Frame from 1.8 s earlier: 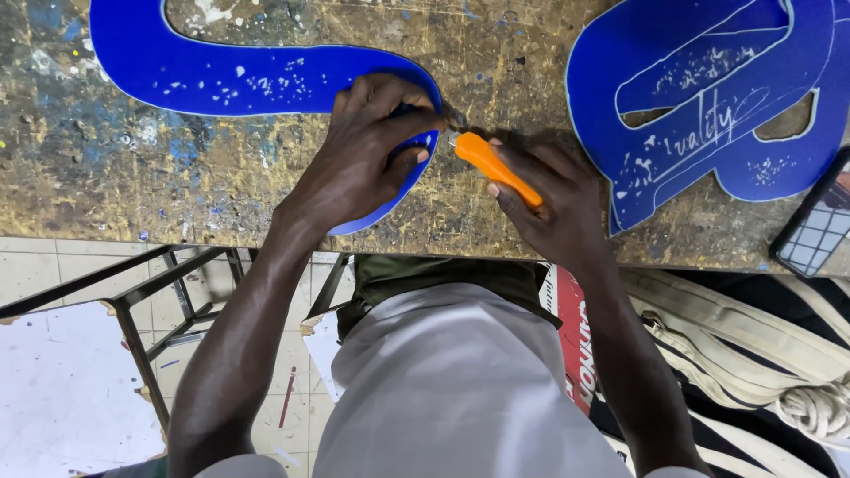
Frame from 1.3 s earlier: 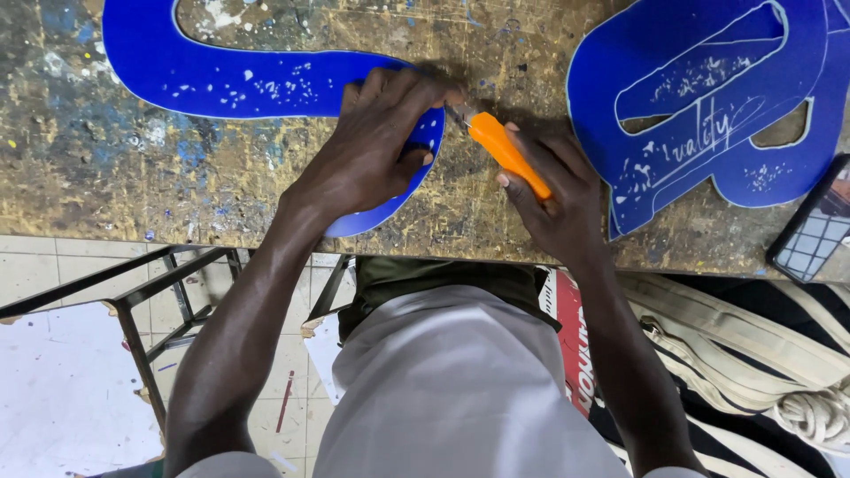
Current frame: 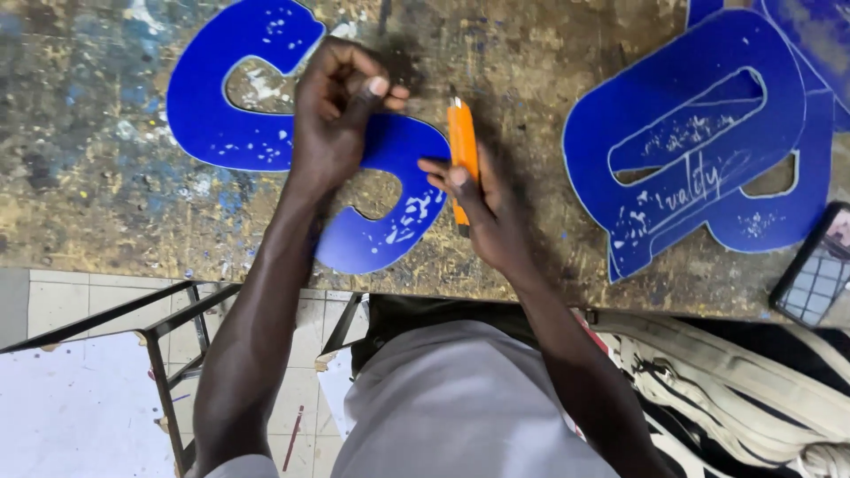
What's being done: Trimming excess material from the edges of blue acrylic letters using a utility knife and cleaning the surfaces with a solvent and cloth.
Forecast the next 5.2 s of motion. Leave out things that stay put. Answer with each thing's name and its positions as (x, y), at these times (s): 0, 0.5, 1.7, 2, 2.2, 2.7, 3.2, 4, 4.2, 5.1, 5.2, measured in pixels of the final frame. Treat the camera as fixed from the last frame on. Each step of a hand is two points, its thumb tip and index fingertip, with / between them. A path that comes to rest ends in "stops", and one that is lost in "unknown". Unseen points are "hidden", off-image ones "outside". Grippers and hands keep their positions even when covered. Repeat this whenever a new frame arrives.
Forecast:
orange utility knife: (462, 159) (507, 170) (527, 178) (524, 176) (522, 175) (518, 180) stops
blue acrylic letter S: (312, 142) (352, 150) (361, 151) stops
left hand: (383, 72)/(376, 76) (283, 63)/(267, 63) (412, 89)/(417, 97) (419, 116)/(415, 111) (417, 114)/(414, 115) (416, 108)/(413, 113) (415, 111)/(415, 113) (409, 113)/(417, 109) (410, 113)/(416, 112) (414, 114)/(413, 108) (418, 114)/(417, 109)
right hand: (457, 172)/(450, 130) (491, 191)/(505, 138) (517, 201)/(521, 155) (512, 201)/(525, 151) stops

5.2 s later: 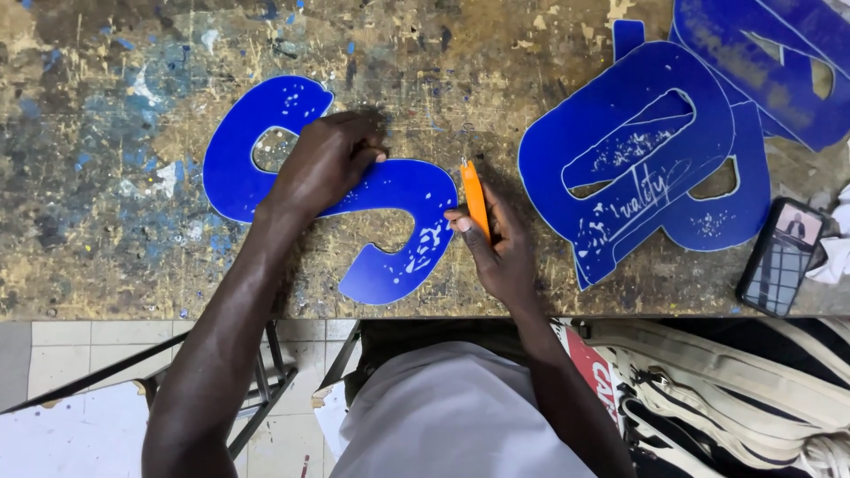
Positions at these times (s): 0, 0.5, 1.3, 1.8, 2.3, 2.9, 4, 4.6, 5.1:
orange utility knife: (474, 203) (473, 204) (475, 201) (474, 201) (511, 204) (587, 179) (669, 145) stops
left hand: (381, 152)/(380, 149) (380, 153)/(382, 152) (377, 152)/(376, 149) (375, 143)/(380, 138) (425, 143)/(442, 137) (557, 193)/(568, 183) outside outside outside
right hand: (467, 224)/(477, 182) (465, 224)/(475, 181) (466, 223)/(478, 181) (469, 223)/(477, 180) (516, 203)/(503, 189) (568, 203)/(623, 164) outside outside outside

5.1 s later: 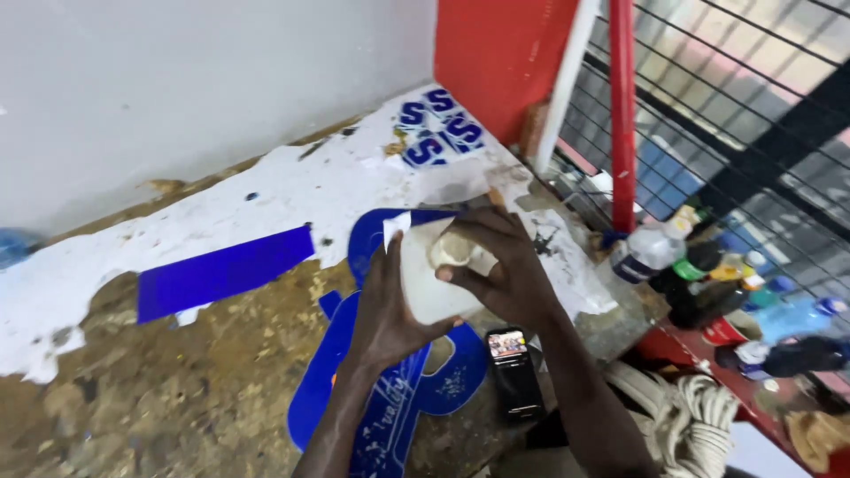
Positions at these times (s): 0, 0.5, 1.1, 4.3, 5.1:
small white cloth: (396, 230) (308, 325) (254, 377) (248, 391) (230, 421)
white plastic jerrycan: (445, 276) (391, 373) (366, 391) (344, 387) (356, 363)
white screw cap: (453, 250) (321, 358) (237, 471) hidden (425, 409)
left hand: (465, 325)/(399, 229) (370, 435)/(310, 329) outside/(259, 379) (330, 462)/(249, 397) outside/(232, 422)
right hand: (440, 273)/(446, 233) (319, 388)/(317, 331) outside/(211, 462) outside/(231, 477) (423, 423)/(428, 389)

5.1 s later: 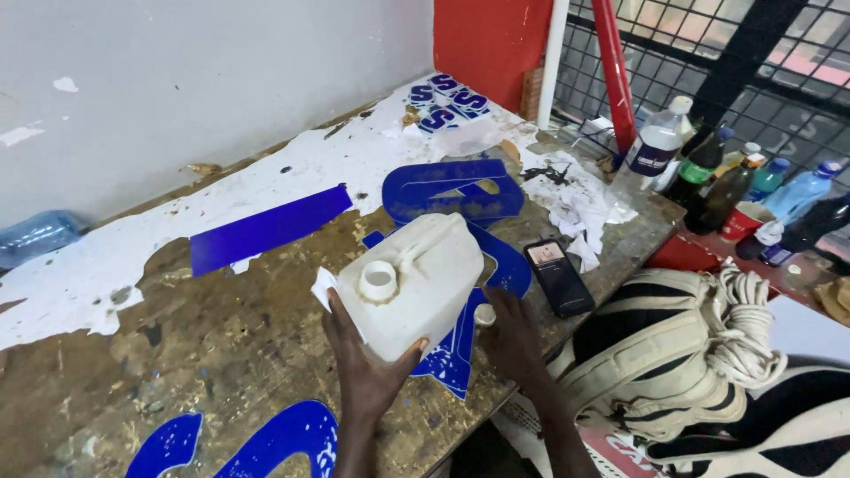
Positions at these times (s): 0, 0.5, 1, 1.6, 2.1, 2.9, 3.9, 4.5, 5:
small white cloth: (324, 285) (353, 277) (406, 301) (302, 307) (216, 333) (317, 312) (301, 335) (326, 335) (320, 336)
white plastic jerrycan: (412, 285) (419, 295) (435, 303) (378, 306) (340, 302) (423, 281) (391, 288) (409, 281) (405, 281)
left hand: (426, 343)/(325, 289) (348, 300)/(317, 266) (385, 319)/(404, 304) (313, 305)/(304, 316) (215, 337)/(223, 340) (302, 328)/(315, 306) (297, 353)/(295, 330) (326, 349)/(319, 320) (317, 350)/(313, 321)
right hand: (486, 327)/(487, 290) (440, 335)/(457, 270) (447, 347)/(445, 279) (430, 336)/(446, 279) (405, 331)/(398, 294) (485, 309)/(488, 254) (445, 297)/(458, 252) (446, 288)/(466, 244) (444, 289)/(465, 242)

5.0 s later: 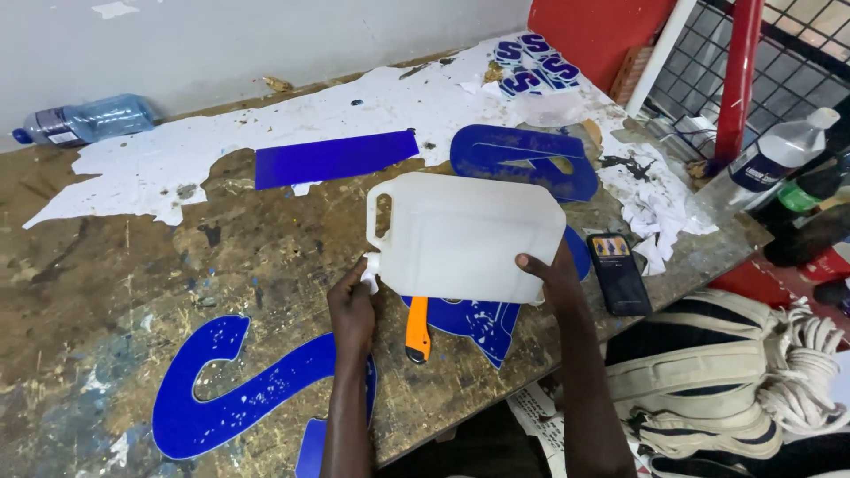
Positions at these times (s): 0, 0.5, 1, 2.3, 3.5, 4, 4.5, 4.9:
small white cloth: (371, 271) (367, 273) (370, 272) (368, 273) (355, 235) (380, 245) (429, 253) (412, 245)
white plastic jerrycan: (466, 238) (462, 239) (464, 240) (460, 240) (465, 227) (512, 202) (532, 199) (500, 203)
left hand: (365, 284)/(366, 255) (368, 282)/(367, 256) (364, 280)/(361, 253) (363, 281)/(359, 255) (347, 256)/(341, 224) (380, 269)/(374, 235) (430, 268)/(433, 243) (415, 258)/(409, 233)
right hand: (506, 254)/(534, 212) (505, 254)/(529, 215) (506, 256)/(530, 218) (502, 255)/(530, 214) (523, 244)/(532, 211) (578, 239)/(552, 220) (590, 241)/(545, 226) (561, 240)/(515, 227)

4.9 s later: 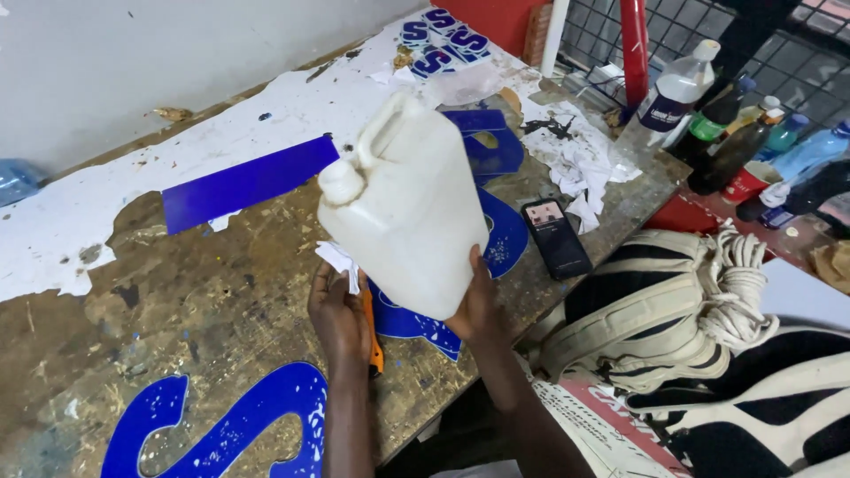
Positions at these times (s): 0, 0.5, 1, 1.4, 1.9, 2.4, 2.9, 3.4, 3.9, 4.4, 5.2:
small white cloth: (339, 262) (316, 259) (324, 263) (283, 254) (310, 231) (313, 228) (305, 234) (303, 231) (300, 236) (303, 237) (309, 241)
white plastic jerrycan: (406, 206) (385, 233) (405, 243) stops
white screw cap: hidden (479, 277) (476, 276) (452, 260) (379, 255) (388, 251) (384, 255) (387, 257) stops
left hand: (344, 274)/(335, 249) (334, 274)/(323, 251) (340, 274)/(318, 259) (297, 271)/(270, 258) (322, 249)/(290, 227) (325, 244)/(296, 226) (317, 247)/(299, 232) (317, 247)/(288, 228) (317, 253)/(299, 232) (319, 255)/(294, 230) (322, 257)/(306, 234)
right hand: (481, 227)/(437, 221) (447, 251)/(422, 248) (466, 288)/(467, 262) (434, 282)/(454, 240) (388, 278)/(369, 240) (391, 273)/(382, 249) (371, 280)/(380, 265) (375, 275)/(364, 250) (383, 271)/(368, 254) (362, 286)/(374, 258) (358, 284)/(377, 262)

